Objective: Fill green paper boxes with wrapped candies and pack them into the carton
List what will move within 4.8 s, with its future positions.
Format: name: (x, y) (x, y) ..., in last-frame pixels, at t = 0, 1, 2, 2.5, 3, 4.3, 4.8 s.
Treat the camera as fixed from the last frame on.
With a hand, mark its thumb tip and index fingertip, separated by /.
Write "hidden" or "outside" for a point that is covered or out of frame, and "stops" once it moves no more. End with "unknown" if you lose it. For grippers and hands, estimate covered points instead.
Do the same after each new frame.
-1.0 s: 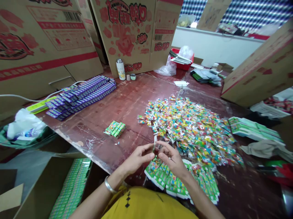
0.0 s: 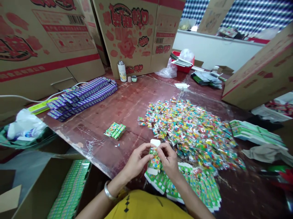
small green paper box: (155, 158) (152, 159) (133, 151) (143, 149) (148, 145) (148, 151) (121, 132)
left hand: (154, 157)/(156, 148) (151, 155)/(153, 145) (132, 157)/(130, 152) (145, 154)/(145, 148) (148, 151)/(145, 135) (149, 150)/(147, 141) (123, 134)/(120, 134)
right hand: (159, 149)/(159, 151) (155, 148)/(155, 150) (142, 124)/(143, 125) (149, 138)/(148, 141) (154, 141)/(152, 137) (150, 165)/(149, 140) (158, 150)/(157, 138)

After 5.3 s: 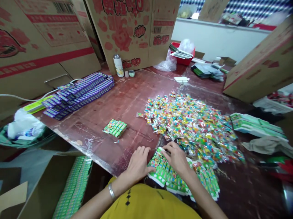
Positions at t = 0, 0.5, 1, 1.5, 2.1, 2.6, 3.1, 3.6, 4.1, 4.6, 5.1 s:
small green paper box: (157, 161) (162, 153) (156, 156) (157, 149) (156, 155) (153, 156) (153, 155) (152, 151) (148, 143) (155, 143) (154, 141)
wrapped candy: hidden hidden hidden hidden hidden hidden hidden hidden (170, 122) (161, 132) hidden
left hand: (155, 173)/(151, 153) (164, 165)/(163, 147) (160, 160)/(164, 156) (156, 150)/(151, 137) (155, 154)/(159, 146) (152, 151)/(151, 145) (152, 151)/(155, 140) (148, 146)/(142, 145) (148, 148)/(150, 144) (153, 149)/(154, 145) (153, 147)/(149, 134)
right hand: (163, 150)/(163, 151) (167, 144)/(164, 143) (160, 154)/(164, 151) (161, 144)/(163, 137) (159, 145)/(160, 149) (156, 145)/(159, 146) (158, 142)/(158, 146) (178, 126)/(178, 124) (172, 123)/(172, 123) (163, 131)/(162, 132) (159, 136)/(156, 133)

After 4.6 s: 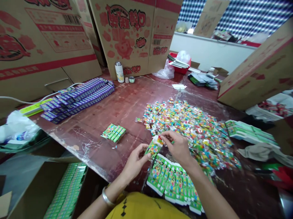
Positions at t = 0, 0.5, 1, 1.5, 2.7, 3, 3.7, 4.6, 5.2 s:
small green paper box: (154, 148) (153, 146) (153, 152) (152, 154) (124, 134) stops
small green paper box: (157, 170) (157, 170) (157, 170) (157, 170) (157, 170) (159, 167) (158, 166) (161, 159) (154, 153)
left hand: (151, 154)/(153, 150) (152, 153)/(148, 139) (153, 156)/(151, 147) (152, 157)/(150, 143) (135, 141)/(131, 129) (159, 181)/(157, 152) (156, 174)/(155, 156) (161, 169)/(165, 157) (152, 154)/(146, 141)
right hand: (162, 136)/(161, 137) (158, 141)/(155, 138) (156, 146)/(155, 145) (153, 143)/(155, 146) (171, 153)/(167, 152) (162, 158)/(162, 157) (159, 159)/(158, 152) (158, 165)/(160, 160) (158, 150)/(158, 145)

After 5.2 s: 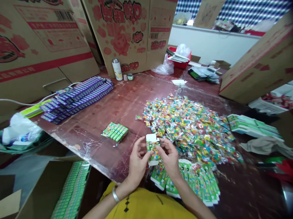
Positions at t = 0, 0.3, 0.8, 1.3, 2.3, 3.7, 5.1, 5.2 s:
small green paper box: (153, 150) (154, 155) (151, 160) (151, 160) (143, 146) (150, 154) (127, 134) (129, 134)
left hand: (152, 151)/(146, 139) (153, 154)/(154, 145) (151, 154)/(148, 147) (151, 157)/(153, 144) (141, 152)/(143, 147) (152, 153)/(147, 145) (128, 135)/(124, 128) (137, 140)/(133, 130)
right hand: (158, 147)/(158, 142) (157, 147)/(156, 146) (154, 148)/(157, 149) (156, 145)/(158, 151) (164, 131)/(164, 133) (153, 145)/(155, 144) (167, 148)/(167, 136) (174, 148)/(171, 144)

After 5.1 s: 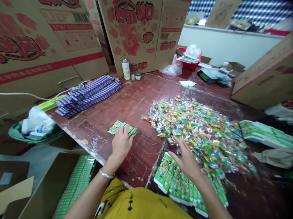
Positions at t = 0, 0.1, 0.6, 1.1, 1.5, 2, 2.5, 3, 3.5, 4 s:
small green paper box: (163, 170) (163, 170) (168, 164) (168, 153) (163, 158) (159, 150) (161, 155) (160, 158) (159, 159) (155, 155)
left hand: (133, 134)/(130, 126) (143, 139)/(138, 129) (166, 176)/(163, 152) (167, 164)/(166, 146) (165, 164)/(170, 157) (158, 150)/(156, 143) (160, 154)/(161, 146) (158, 153)/(155, 145) (157, 154)/(159, 144) (154, 151)/(151, 145)
right hand: (172, 150)/(173, 137) (180, 150)/(176, 146) (170, 152)/(172, 156) (174, 145)/(173, 150) (165, 162)/(169, 160) (163, 149)/(166, 151) (164, 148)/(163, 148) (161, 147)/(163, 149) (164, 145)/(163, 150) (161, 160)/(163, 137)

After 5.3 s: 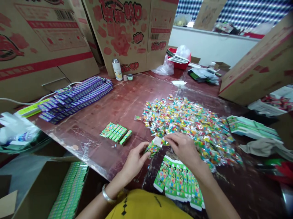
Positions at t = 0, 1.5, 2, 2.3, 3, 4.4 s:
small green paper box: (153, 148) (156, 155) (150, 152) (130, 136) (127, 138) (127, 138)
small green paper box: (162, 174) (162, 174) (162, 174) (162, 174) (168, 168) (156, 153)
left hand: (150, 153)/(153, 146) (155, 157)/(153, 143) (150, 152)/(148, 141) (133, 139)/(132, 137) (163, 179)/(161, 157) (154, 154)/(153, 141)
right hand: (166, 139)/(164, 140) (156, 144)/(159, 146) (151, 163)/(150, 142) (160, 149)/(163, 134) (169, 153)/(172, 158) (160, 149)/(160, 141)

